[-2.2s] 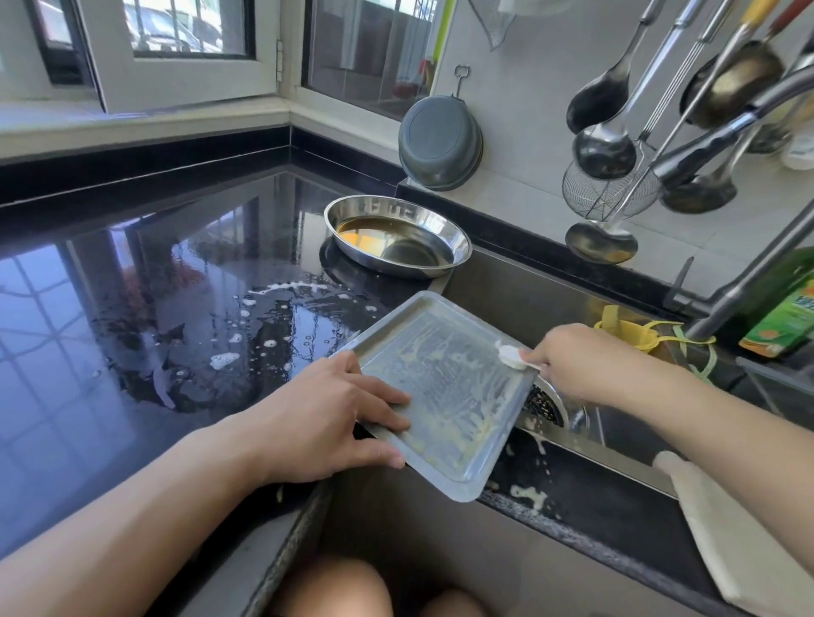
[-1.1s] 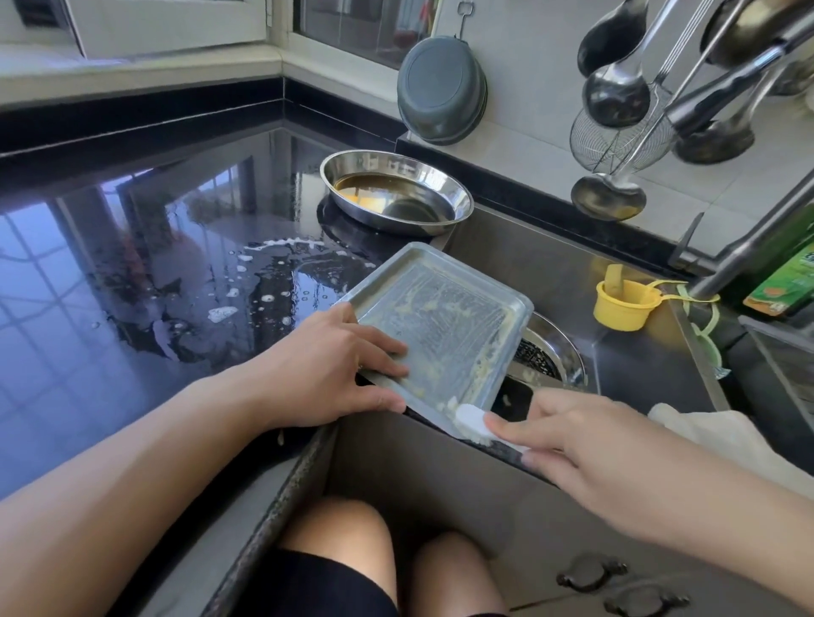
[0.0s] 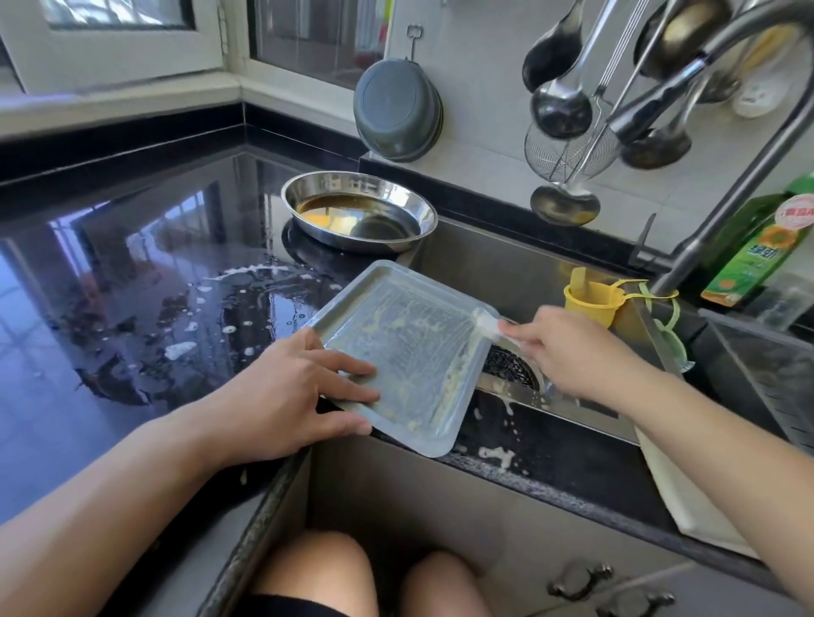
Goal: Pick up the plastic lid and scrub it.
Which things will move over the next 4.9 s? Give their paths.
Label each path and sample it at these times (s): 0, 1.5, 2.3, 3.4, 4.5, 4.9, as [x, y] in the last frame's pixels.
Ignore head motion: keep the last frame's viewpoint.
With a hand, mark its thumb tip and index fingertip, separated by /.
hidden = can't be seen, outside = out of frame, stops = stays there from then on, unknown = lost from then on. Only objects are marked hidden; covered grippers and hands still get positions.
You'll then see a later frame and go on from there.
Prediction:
translucent rectangular plastic lid: [402, 351] [393, 363] [393, 343] [386, 344] [572, 283] [543, 354]
small white scrubbing brush: [499, 331] [389, 295] [363, 371] [455, 307] [620, 316] [619, 305]
left hand: [373, 425]/[384, 394] [364, 428]/[372, 407] [353, 429]/[332, 358] [366, 416]/[344, 397] [539, 282]/[545, 274] [537, 346]/[536, 345]
right hand: [519, 339]/[489, 321] [410, 299]/[392, 295] [402, 376]/[359, 363] [475, 325]/[469, 319] [629, 324]/[620, 301] [626, 318]/[616, 297]

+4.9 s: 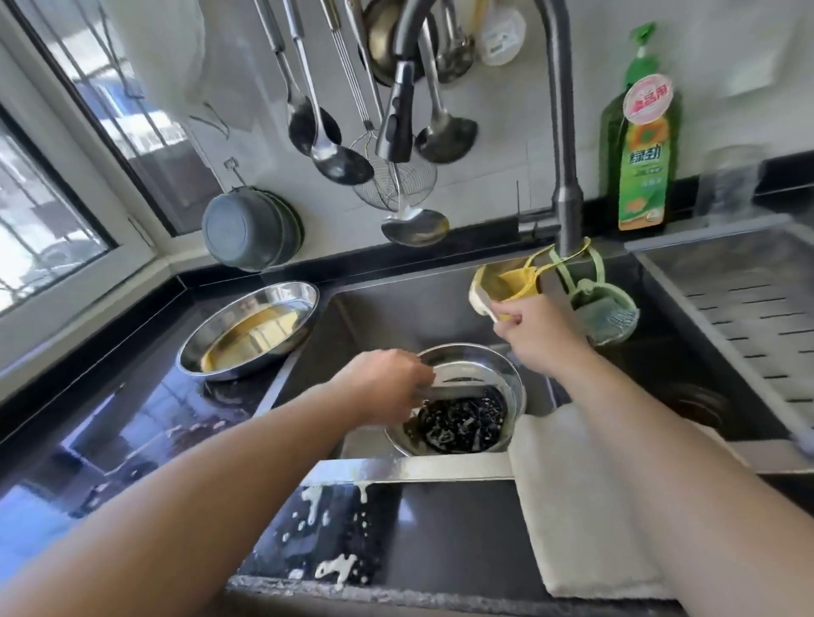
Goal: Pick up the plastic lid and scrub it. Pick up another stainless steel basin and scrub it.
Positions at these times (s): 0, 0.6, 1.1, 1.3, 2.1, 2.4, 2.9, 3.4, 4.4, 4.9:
translucent rectangular plastic lid: [439, 392] [452, 400] [429, 411] stops
small white scrubbing brush: [487, 305] [475, 334] [419, 348] [403, 356] [444, 278] [506, 241] [513, 199] [502, 203] [506, 188] [462, 242]
shallow stainless steel basin: [249, 331] [249, 331] [249, 331] [249, 331] [310, 313] [380, 322] [412, 359] [426, 346] [399, 314] [372, 354]
metal faucet lever: [521, 212] [521, 212] [521, 212] [521, 212] [521, 212] [521, 212] [524, 194] [512, 203] [515, 194] [513, 213]
left hand: [416, 392]/[420, 390] [463, 436]/[459, 414] [271, 384]/[280, 386] [205, 386]/[213, 388] [233, 322]/[240, 317] [331, 338]/[326, 314] [343, 300]/[346, 298] [356, 297]/[358, 293] [323, 287]/[339, 278] [319, 299]/[321, 291]
right hand: [498, 317]/[485, 298] [490, 347]/[475, 328] [431, 350]/[413, 342] [411, 363]/[394, 348] [449, 293]/[443, 275] [513, 266]/[518, 276] [515, 212]/[530, 218] [517, 222]/[525, 220] [520, 216]/[526, 212] [462, 261]/[472, 289]

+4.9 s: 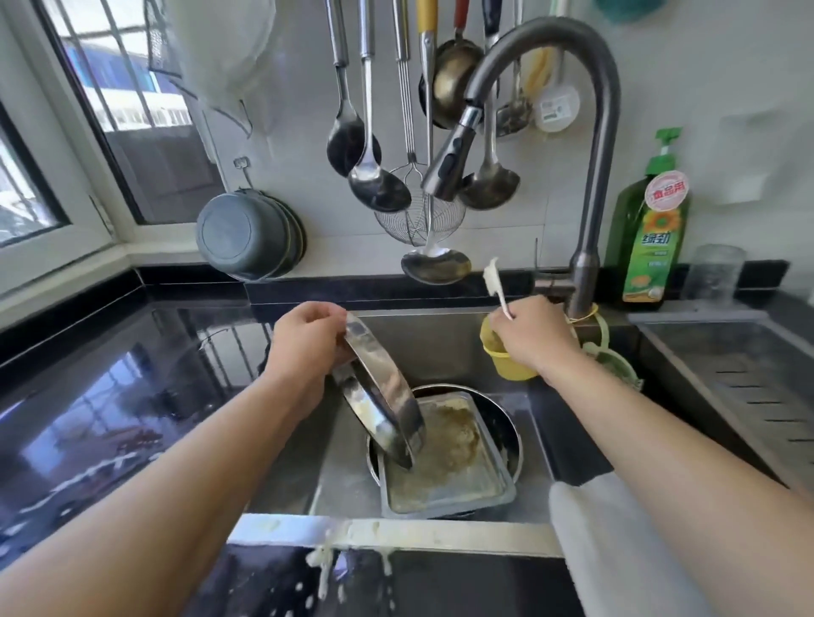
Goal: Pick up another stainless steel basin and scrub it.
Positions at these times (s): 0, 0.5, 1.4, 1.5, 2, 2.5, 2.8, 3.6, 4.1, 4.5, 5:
small white scrubbing brush: [499, 290] [384, 368] [410, 345] [386, 388] [389, 376] [392, 385] [416, 381] [453, 365] [417, 378] [444, 375] [411, 378]
shallow stainless steel basin: [379, 392] [411, 428] [411, 413] [407, 418] [399, 411] [383, 403] [388, 397] [397, 375] [399, 379] [393, 379] [392, 378]
left hand: [342, 325]/[346, 317] [362, 393]/[352, 364] [401, 411]/[401, 371] [397, 409]/[395, 369] [401, 421]/[407, 388] [353, 390]/[386, 389] [352, 383]/[379, 383] [379, 375]/[403, 363] [400, 383]/[412, 372] [370, 374]/[387, 368] [384, 374]/[412, 369]
right hand: [495, 309]/[504, 339] [418, 376]/[381, 350] [437, 356]/[409, 315] [407, 400]/[376, 363] [412, 393]/[388, 352] [419, 400]/[385, 368] [439, 391]/[409, 354] [465, 380]/[454, 342] [426, 392]/[410, 355] [452, 391]/[445, 357] [417, 397]/[400, 356]

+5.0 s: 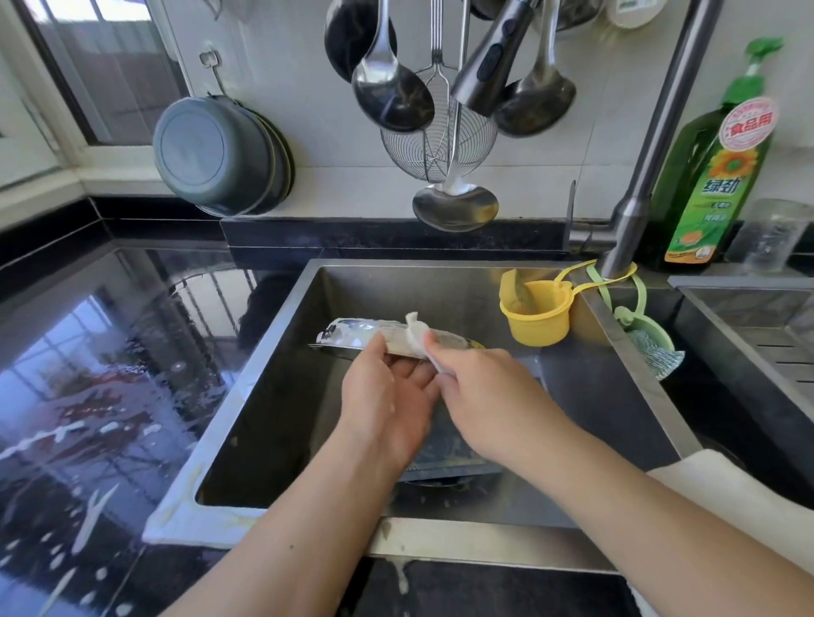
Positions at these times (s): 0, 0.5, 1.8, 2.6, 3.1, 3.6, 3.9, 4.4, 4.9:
small white scrubbing brush: [426, 343] [447, 345] [427, 351] [418, 356] [428, 351] [443, 344] [434, 340] [426, 346] [458, 355]
shallow stainless steel basin: [399, 341] [401, 343] [398, 347] [405, 347] [405, 348] [410, 351] [421, 340] [407, 346] [407, 359]
left hand: [392, 337]/[425, 331] [386, 335]/[423, 328] [416, 347]/[428, 340] [391, 339]/[414, 335] [371, 333]/[407, 330] [361, 317]/[391, 309] [385, 315]/[437, 323] [383, 321]/[412, 320] [378, 346]/[392, 340]
right hand: [434, 367]/[414, 317] [467, 358]/[434, 323] [442, 370]/[405, 324] [435, 372]/[402, 329] [452, 358]/[414, 328] [475, 351]/[434, 322] [441, 341]/[413, 325] [454, 362]/[408, 330] [481, 364]/[477, 367]

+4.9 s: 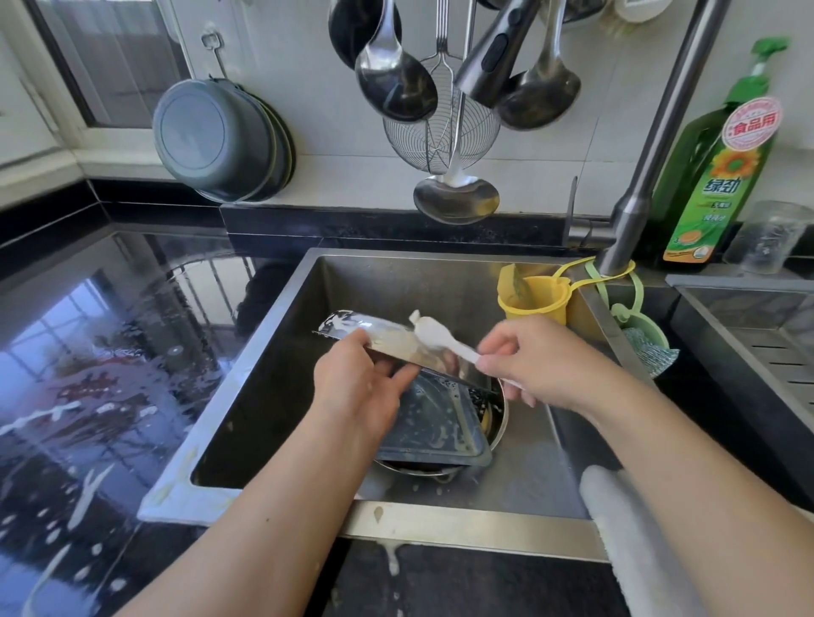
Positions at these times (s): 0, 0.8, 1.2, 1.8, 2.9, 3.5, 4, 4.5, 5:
small white scrubbing brush: [455, 346] [434, 357] [447, 359] [465, 349] [455, 352] [466, 350] [484, 380] [467, 352] [465, 335]
shallow stainless steel basin: [404, 349] [406, 346] [411, 346] [395, 337] [394, 349] [405, 350] [401, 348] [401, 346] [395, 335]
left hand: [376, 335]/[390, 329] [390, 333]/[413, 332] [370, 317]/[407, 326] [354, 315]/[371, 313] [367, 334]/[380, 331] [386, 340]/[399, 335] [379, 338]/[388, 334] [375, 336]/[392, 331] [368, 315]/[386, 312]
right hand: [478, 356]/[473, 358] [449, 362]/[464, 389] [471, 369]/[484, 395] [486, 356]/[499, 385] [476, 360]/[486, 390] [488, 359]/[495, 389] [507, 386]/[525, 413] [484, 362]/[497, 394] [484, 343]/[490, 377]

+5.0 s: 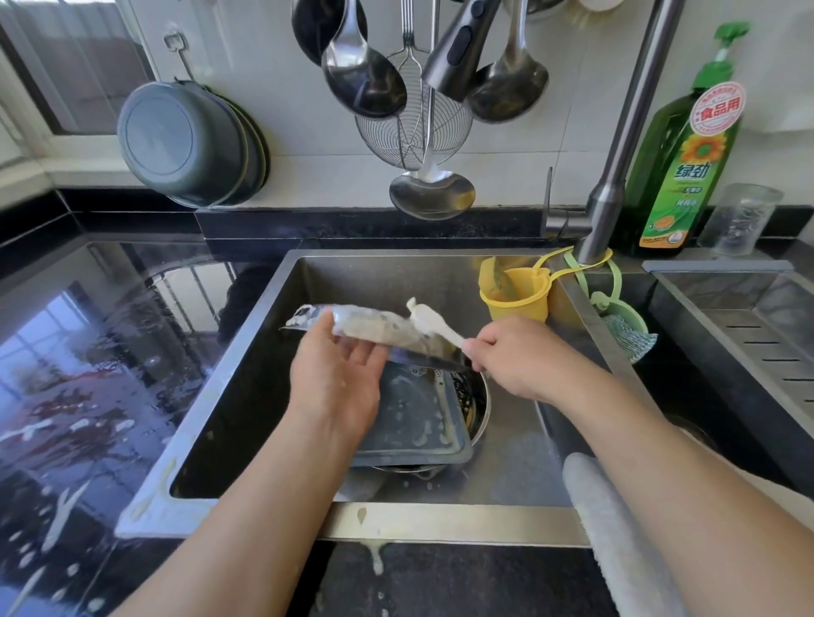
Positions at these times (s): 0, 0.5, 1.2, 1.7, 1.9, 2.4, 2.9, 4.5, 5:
small white scrubbing brush: [445, 331] [440, 322] [451, 328] [448, 320] [477, 361] [449, 402] [476, 458] [548, 506] outside
shallow stainless steel basin: [375, 335] [378, 337] [378, 334] [375, 339] [372, 343] [344, 361] [390, 350] [369, 371] [349, 393]
left hand: [346, 316]/[365, 311] [354, 342]/[361, 334] [335, 323]/[350, 322] [331, 359]/[333, 348] [311, 394]/[329, 366] [326, 404]/[352, 371] [340, 414]/[366, 375] [233, 464]/[253, 447] [231, 496]/[218, 467]
right hand: [464, 338]/[471, 371] [464, 337]/[462, 364] [471, 344]/[476, 371] [475, 330]/[485, 370] [509, 377]/[516, 417] [487, 443]/[476, 471] [528, 493]/[553, 554] [593, 557]/outside outside

